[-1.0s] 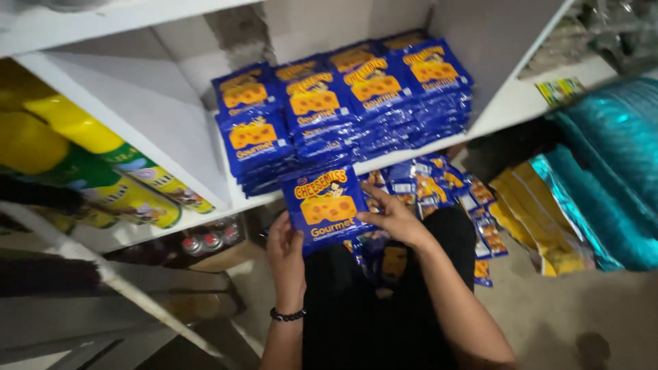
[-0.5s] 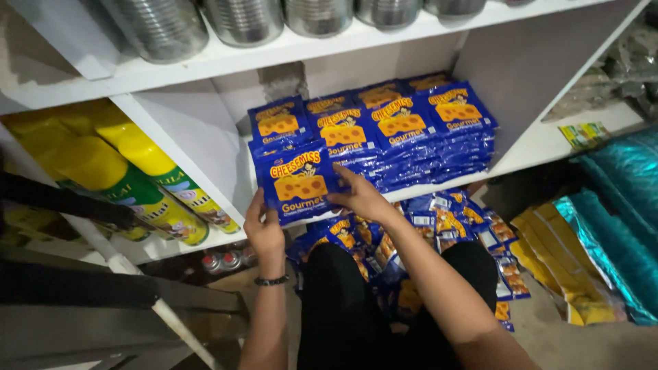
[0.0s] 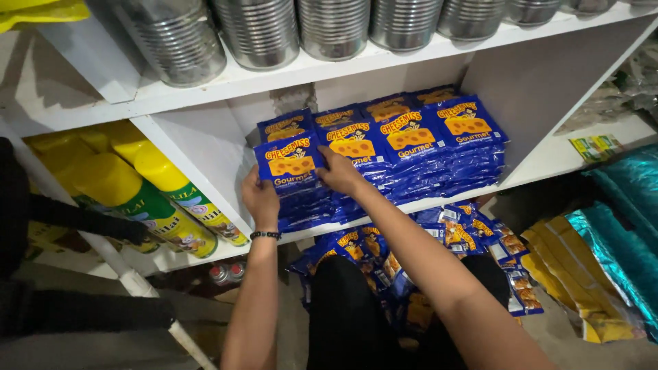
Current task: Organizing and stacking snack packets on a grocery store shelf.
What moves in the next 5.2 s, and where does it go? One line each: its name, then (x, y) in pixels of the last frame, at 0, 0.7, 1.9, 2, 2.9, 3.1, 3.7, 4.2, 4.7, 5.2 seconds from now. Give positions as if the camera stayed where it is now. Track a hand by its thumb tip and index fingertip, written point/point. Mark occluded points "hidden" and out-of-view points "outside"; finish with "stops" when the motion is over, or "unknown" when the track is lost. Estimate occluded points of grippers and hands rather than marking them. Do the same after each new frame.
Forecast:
blue Cheesemiss cheese powder packet: (417, 310) (417, 310) (417, 310) (417, 310) (417, 310) (417, 310) (417, 302) (424, 279) (420, 276) (427, 275)
left hand: (266, 178)/(260, 162) (277, 173)/(265, 163) (290, 168)/(279, 151) (289, 169)/(278, 151) (400, 267)/(398, 252) (413, 293)/(409, 282) (405, 304)/(403, 307) (406, 273)/(420, 276) (417, 271)/(410, 261) (428, 273)/(415, 260)
right hand: (316, 171)/(319, 146) (313, 159)/(318, 152) (306, 165)/(312, 143) (306, 165)/(311, 142) (437, 245)/(442, 253) (446, 273)/(453, 280) (419, 304)/(417, 303) (442, 296)/(430, 279) (444, 263)/(440, 259) (456, 252)/(446, 254)

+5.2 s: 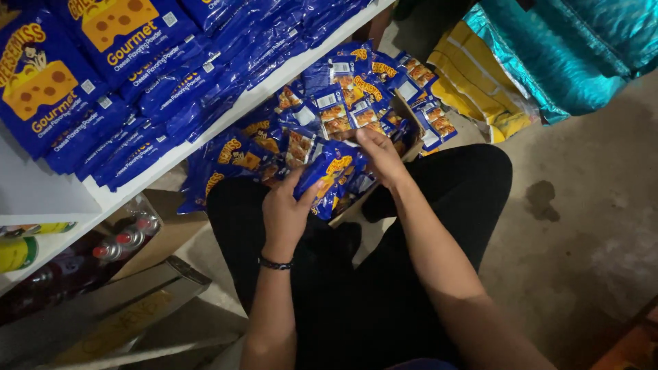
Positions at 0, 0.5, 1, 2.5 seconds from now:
left hand: (323, 181)/(308, 169) (332, 184)/(323, 179) (322, 183)/(313, 174) (305, 185)/(308, 172)
right hand: (358, 132)/(349, 138) (352, 148)/(348, 146) (349, 162)/(345, 147) (335, 181)/(334, 160)

